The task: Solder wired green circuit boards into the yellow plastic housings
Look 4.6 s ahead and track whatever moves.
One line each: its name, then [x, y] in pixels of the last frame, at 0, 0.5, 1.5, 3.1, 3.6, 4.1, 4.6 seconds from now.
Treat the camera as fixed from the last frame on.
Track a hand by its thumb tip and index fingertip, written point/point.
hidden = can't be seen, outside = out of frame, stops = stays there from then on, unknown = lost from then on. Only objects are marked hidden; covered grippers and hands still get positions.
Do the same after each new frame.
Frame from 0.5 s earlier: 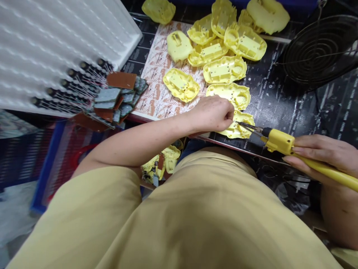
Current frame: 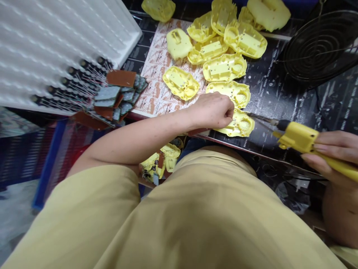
yellow soldering gun: [289, 147] [293, 151] hidden hidden hidden hidden [286, 71]
wired green and brown circuit board: hidden hidden hidden [46, 22] outside [158, 30] [227, 97]
left hand: [225, 119]/[227, 121] [225, 117]/[226, 122] [225, 122]/[228, 126] [70, 27]/[88, 27] outside [161, 41]/[168, 24] [227, 78]/[238, 92]

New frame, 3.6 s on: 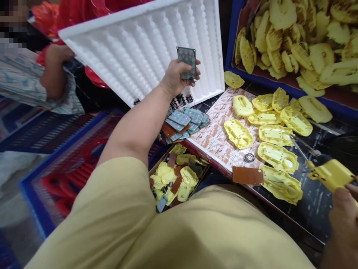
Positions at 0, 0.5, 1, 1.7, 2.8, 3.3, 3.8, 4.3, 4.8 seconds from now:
yellow soldering gun: hidden hidden outside [348, 186] outside [347, 218] [324, 208] [327, 208] [349, 214]
wired green and brown circuit board: [187, 64] [250, 107] [296, 168] [293, 184] hidden hidden hidden hidden hidden
left hand: [189, 66]/[195, 63] [252, 115]/[257, 105] [304, 157]/[298, 162] [293, 178]/[295, 185] [273, 156]/[271, 158] [273, 156]/[273, 159] [273, 155]/[272, 158] stops

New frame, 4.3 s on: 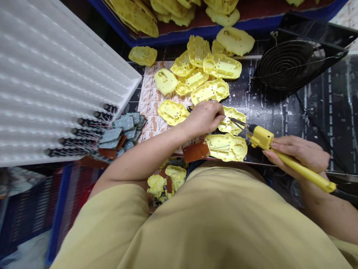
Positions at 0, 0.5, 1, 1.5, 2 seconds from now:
yellow soldering gun: [267, 142] [282, 139] [274, 148] [263, 147] hidden
right hand: [260, 150]/[267, 153] [273, 146]/[296, 128] [264, 154]/[277, 145] [257, 155]/[265, 159] unknown

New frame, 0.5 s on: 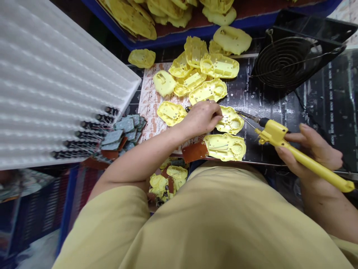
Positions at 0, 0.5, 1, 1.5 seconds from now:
yellow soldering gun: [280, 137] [272, 148] [261, 146] hidden
right hand: [271, 145]/[293, 127] [262, 153]/[274, 144] [255, 154]/[263, 158] unknown

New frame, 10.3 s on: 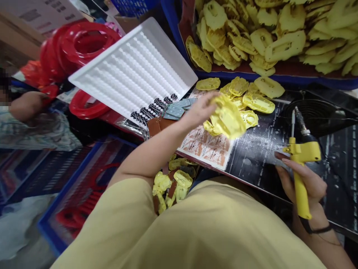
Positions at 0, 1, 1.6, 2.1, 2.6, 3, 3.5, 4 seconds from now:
yellow soldering gun: [301, 158] [276, 169] [288, 160] [282, 157] [280, 155] [278, 155] [289, 150] [301, 167]
wired green and brown circuit board: hidden hidden hidden hidden hidden [151, 63] [247, 152] [259, 160]
yellow plastic housing: hidden [257, 172] [257, 162] [247, 163] stops
yellow plastic housing: [213, 127] [211, 125] [238, 118] [230, 121] stops
right hand: [272, 164]/[275, 162] [273, 179]/[261, 175] [265, 174]/[271, 160] [259, 166]/[266, 152] [262, 163]/[263, 151] [262, 162]/[261, 153] [258, 161]/[258, 156] [268, 167]/[269, 165]

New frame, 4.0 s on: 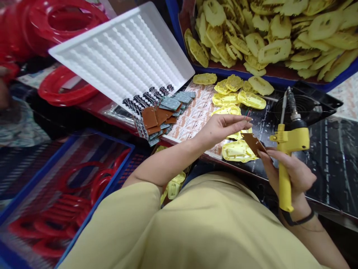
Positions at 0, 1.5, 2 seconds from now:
yellow soldering gun: [290, 146] [296, 187] [280, 184]
left hand: [254, 123]/[251, 123] [237, 149]/[236, 151] [236, 148]/[236, 151]
right hand: [261, 152]/[264, 146] [288, 193]/[308, 185] [277, 189]/[282, 185]

